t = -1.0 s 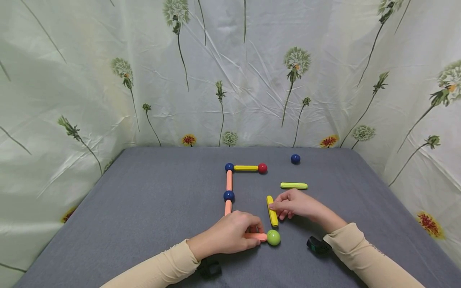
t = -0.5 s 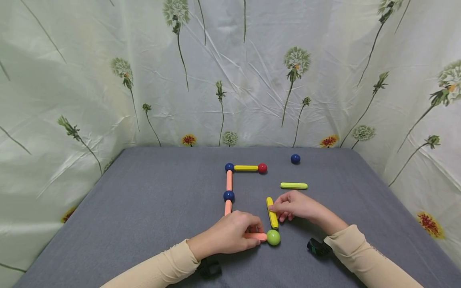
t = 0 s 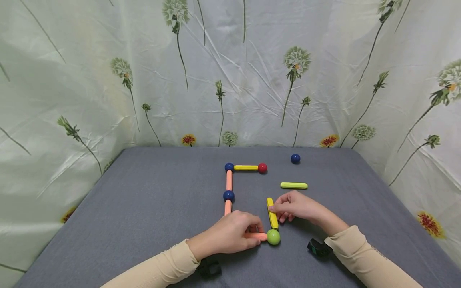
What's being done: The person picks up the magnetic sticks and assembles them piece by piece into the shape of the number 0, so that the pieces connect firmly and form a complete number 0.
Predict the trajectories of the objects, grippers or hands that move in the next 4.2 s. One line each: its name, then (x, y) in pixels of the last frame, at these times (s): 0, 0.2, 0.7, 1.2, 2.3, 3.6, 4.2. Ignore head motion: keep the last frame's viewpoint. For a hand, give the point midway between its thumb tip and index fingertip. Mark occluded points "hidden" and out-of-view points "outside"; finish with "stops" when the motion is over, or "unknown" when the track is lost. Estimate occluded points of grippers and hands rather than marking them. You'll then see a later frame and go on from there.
left hand: (260, 242) (259, 241) (259, 242) (260, 241) (272, 238) stops
right hand: (270, 213) (270, 213) (269, 214) (269, 212) (298, 166) (290, 157) (291, 162)

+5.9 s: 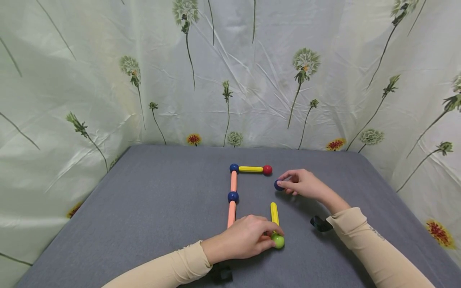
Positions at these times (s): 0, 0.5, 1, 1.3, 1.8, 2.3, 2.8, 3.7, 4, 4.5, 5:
dark blue magnetic ball: (279, 185) (274, 191) (273, 195) stops
left hand: (279, 243) (279, 243) (279, 243) (278, 243) (278, 243) (278, 243) (276, 236) (251, 182) (243, 171) (238, 166) (239, 167)
right hand: (276, 184) (272, 190) (270, 194) (269, 196) (269, 197) (270, 198) (272, 195) (290, 183) (296, 184) (298, 188) (300, 192)

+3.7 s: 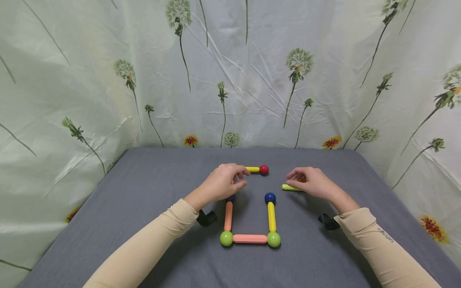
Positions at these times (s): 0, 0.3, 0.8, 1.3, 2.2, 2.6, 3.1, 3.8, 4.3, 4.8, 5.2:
light green magnetic stick: (295, 188) (295, 188) (295, 188) (295, 187) (289, 185) (282, 179) (277, 175) (269, 180) stops
left hand: (246, 182) (238, 171) (234, 166) (235, 168) (247, 169) (249, 166) (256, 169) stops
right hand: (286, 183) (292, 184) (294, 187) (295, 191) (288, 188) (281, 183) (275, 179) (268, 184) (267, 186) stops

